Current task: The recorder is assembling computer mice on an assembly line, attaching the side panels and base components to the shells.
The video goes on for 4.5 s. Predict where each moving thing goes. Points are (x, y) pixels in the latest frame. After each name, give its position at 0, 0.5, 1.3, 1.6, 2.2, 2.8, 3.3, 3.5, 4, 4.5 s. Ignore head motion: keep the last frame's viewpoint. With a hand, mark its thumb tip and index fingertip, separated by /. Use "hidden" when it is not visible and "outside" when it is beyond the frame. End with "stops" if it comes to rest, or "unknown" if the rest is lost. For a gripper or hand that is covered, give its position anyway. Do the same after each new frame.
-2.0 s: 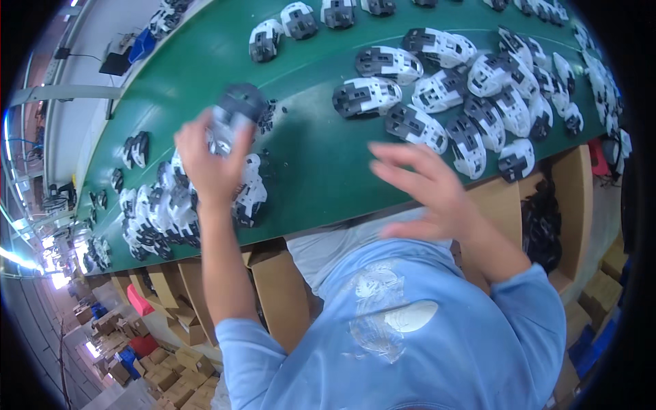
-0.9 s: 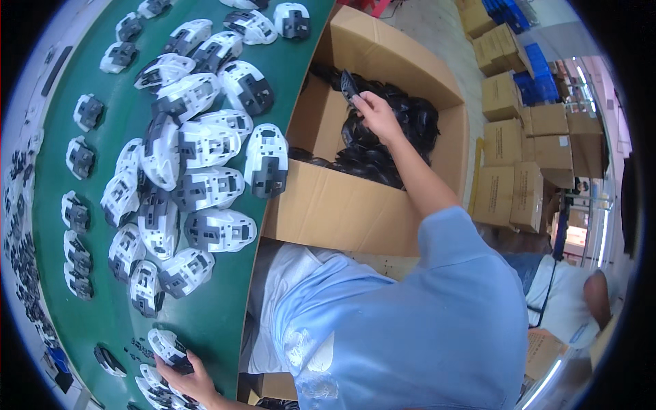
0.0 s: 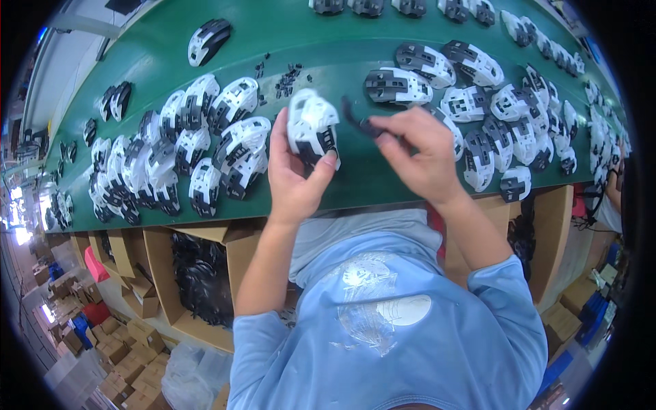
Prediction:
white and black mouse shell: (313, 128) (343, 150) (331, 138) (341, 190) (332, 161) (341, 157) (308, 126) (319, 143) (325, 159) (328, 164)
black side panel: (361, 119) (375, 144) (346, 138) (355, 195) (348, 161) (380, 129) (333, 192) (390, 168) (334, 157) (338, 161)
left hand: (332, 151)/(293, 108) (322, 148)/(347, 130) (331, 147)/(329, 119) (337, 157)/(358, 156) (337, 160)/(335, 135) (318, 155)/(313, 141) (286, 147)/(307, 138) (304, 158)/(297, 146) (318, 170)/(307, 156) (319, 175)/(308, 160)
right hand: (378, 142)/(371, 125) (385, 139)/(376, 134) (365, 190)/(356, 164) (369, 205)/(371, 195) (345, 143)/(347, 137) (393, 126)/(386, 117) (344, 205)/(334, 191) (386, 176)/(387, 158) (368, 173)/(360, 156) (365, 178)/(354, 165)

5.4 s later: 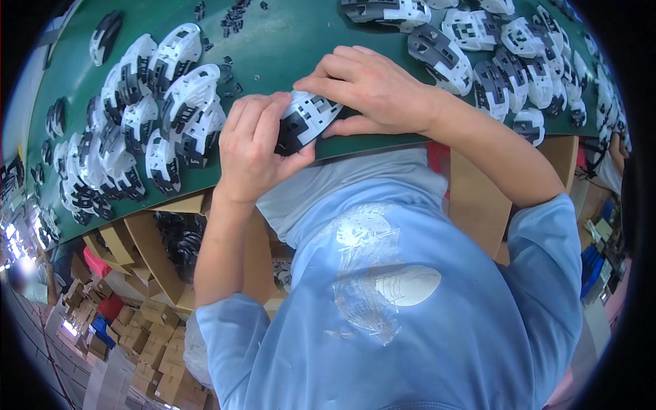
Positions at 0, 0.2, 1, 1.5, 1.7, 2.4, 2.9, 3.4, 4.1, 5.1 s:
white and black mouse shell: (305, 121) (309, 115) (306, 123) (263, 107) (263, 107) (263, 107) (281, 88) (334, 127) (248, 103) (298, 102)
black side panel: hidden hidden (329, 139) (270, 134) (270, 134) (270, 134) hidden hidden hidden (289, 64)
black side panel: hidden hidden hidden hidden hidden (243, 219) (428, 71) (340, 16) (278, 100) (296, 153)
left hand: (302, 135)/(285, 95) (311, 133)/(294, 91) (317, 148)/(280, 104) (257, 187)/(234, 180) (210, 228)/(200, 232) (268, 209)/(275, 200) (304, 106)/(266, 58) (329, 144)/(326, 83) (223, 145)/(234, 78) (280, 134)/(228, 64)
right hand: (335, 125)/(304, 88) (339, 126)/(305, 82) (314, 155)/(297, 90) (380, 70)/(376, 3) (409, 53)/(398, 21) (261, 241)/(226, 216) (433, 67)/(420, 53) (351, 20)/(331, 12) (308, 122)/(298, 96) (336, 116)/(326, 59)

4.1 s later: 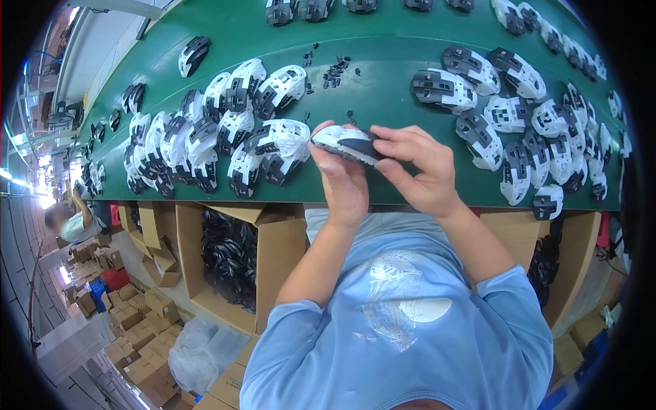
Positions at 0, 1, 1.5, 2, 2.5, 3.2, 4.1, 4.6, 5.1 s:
white and black mouse shell: (343, 142) (374, 151) (380, 156) (382, 171) (383, 168) (374, 170) (384, 162) (388, 183) (385, 195)
black side panel: hidden (372, 123) (389, 133) hidden hidden hidden hidden hidden hidden
black side panel: (358, 148) (362, 190) (365, 246) hidden hidden hidden (403, 155) (391, 143) (381, 132)
white and black mouse shell: (547, 202) (547, 202) (547, 202) (547, 202) (546, 216) (599, 153) hidden hidden hidden
left hand: (317, 165)/(329, 120) (359, 170)/(330, 109) (376, 149)/(361, 125) (382, 202)/(391, 132) (387, 189)/(397, 152) (372, 191)/(372, 143) (392, 186)/(377, 134) (398, 191)/(367, 157) (357, 133)/(368, 144)
right hand: (377, 169)/(376, 148) (396, 170)/(398, 126) (400, 245)/(394, 232) (373, 256)/(373, 250) (530, 223)/(554, 206) (588, 147)/(604, 143) (415, 147)/(407, 142) (409, 179)/(395, 157) (405, 149)/(396, 130)

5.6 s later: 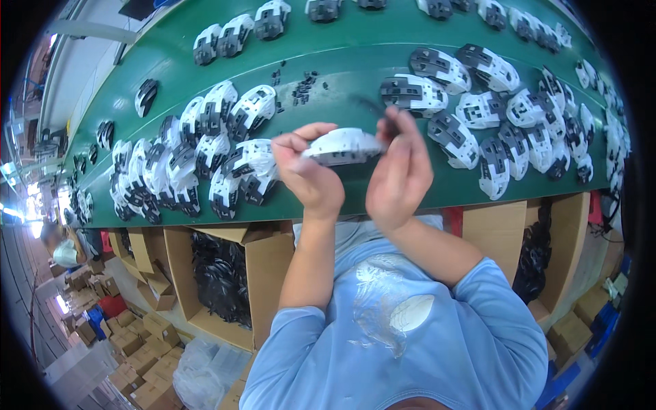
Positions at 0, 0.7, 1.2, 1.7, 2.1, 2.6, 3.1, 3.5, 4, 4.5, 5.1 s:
white and black mouse shell: (341, 148) (356, 175) (358, 175) (360, 167) (362, 179) (359, 171) (151, 78) (128, 105) stops
black side panel: (377, 114) (361, 167) (362, 165) (362, 172) hidden hidden hidden hidden hidden hidden hidden
white and black mouse shell: (207, 44) (207, 44) (207, 44) (207, 44) (207, 44) (207, 44) (207, 44) (191, 50) (293, 322) hidden hidden
white and black mouse shell: (272, 18) (272, 18) (272, 18) (272, 18) (272, 18) (272, 18) (272, 18) (272, 18) (272, 18) (272, 18) (241, 20)
left hand: (299, 160)/(310, 141) (354, 177)/(334, 151) (353, 172)/(341, 148) (358, 180)/(348, 143) (362, 197)/(352, 156) (358, 184)/(347, 147) (166, 69)/(142, 73) (225, 58)/(197, 51) (305, 341)/(301, 318) (280, 342)/(278, 350) (295, 19)/(253, 17)
right hand: (404, 133)/(399, 105) (392, 170)/(382, 156) (398, 177)/(381, 166) (385, 172)/(376, 168) (382, 196)/(368, 151) (378, 186)/(361, 138) (391, 205)/(388, 181) (395, 208)/(393, 188) (383, 184)/(374, 173) (358, 224)/(347, 216) (354, 226)/(346, 215)

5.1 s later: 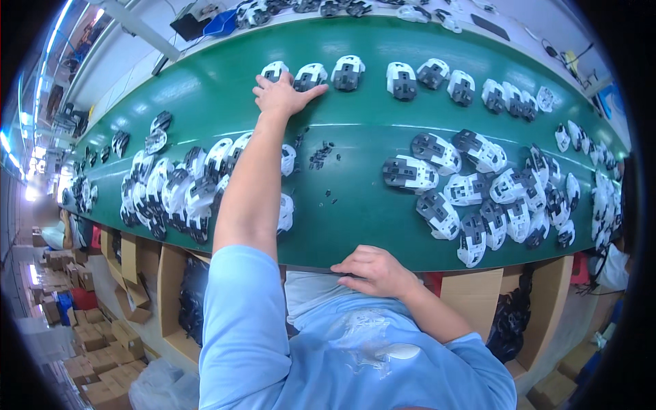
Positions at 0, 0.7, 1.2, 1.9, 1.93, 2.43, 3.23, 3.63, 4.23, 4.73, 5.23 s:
white and black mouse shell: (275, 75) (292, 369) hidden hidden hidden hidden hidden hidden hidden hidden hidden
white and black mouse shell: (347, 73) (347, 73) (347, 73) (306, 53) (307, 59) (322, 208) (352, 208) (352, 208) (329, 201) (293, 225) (327, 232)
black side panel: hidden hidden hidden hidden hidden (517, 277) (405, 258) (376, 275) hidden hidden hidden
black side panel: hidden hidden hidden hidden hidden hidden hidden hidden hidden (513, 285) (504, 273)
left hand: (322, 88)/(286, 76) (291, 386)/(296, 372) (297, 358)/(295, 356) (300, 64)/(289, 60) (301, 70)/(292, 65) (316, 220)/(320, 189) (357, 249)/(349, 216) (361, 278)/(349, 229) (336, 213)/(328, 183) (293, 220)/(311, 204) (326, 209)/(338, 204)
right hand: (343, 279)/(338, 269) (370, 234)/(361, 226) (339, 292)/(330, 285) (516, 296)/(517, 292) (513, 298)/(515, 294) (516, 286)/(520, 286) (419, 253)/(424, 235) (383, 271)/(384, 264) (522, 276)/(525, 273) (513, 286)/(519, 287) (510, 278)/(512, 269)

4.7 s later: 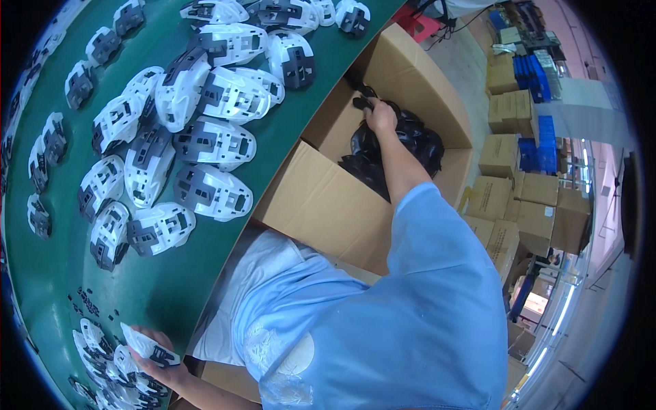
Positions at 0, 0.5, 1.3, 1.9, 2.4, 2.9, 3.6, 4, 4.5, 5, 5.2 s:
white and black mouse shell: (150, 346) (166, 315) (198, 326) (176, 334) (197, 329) (186, 291) (195, 345) (194, 360) (197, 351) (177, 352) (179, 351)
black side panel: (363, 104) (295, 166) (184, 334) (184, 341) (166, 305) (145, 249) (169, 336) (168, 338) (154, 320) (170, 355) (171, 352)
left hand: (139, 359)/(136, 320) (137, 320)/(142, 293) (153, 314)/(179, 306) (170, 355)/(160, 321) (162, 372)/(158, 318) (222, 314)/(158, 308) (188, 357)/(175, 350) (182, 367)/(180, 345) (189, 355)/(176, 336) (176, 343)/(167, 335) (177, 341)/(167, 335)
right hand: (364, 105)/(372, 97) (309, 162)/(300, 149) (201, 329)/(185, 342) (196, 333)/(182, 339) (157, 290)/(150, 279) (134, 239)/(130, 226) (180, 332)/(169, 334) (200, 344)/(177, 344) (166, 316)/(155, 314) (188, 362)/(167, 366) (188, 356)/(168, 359)

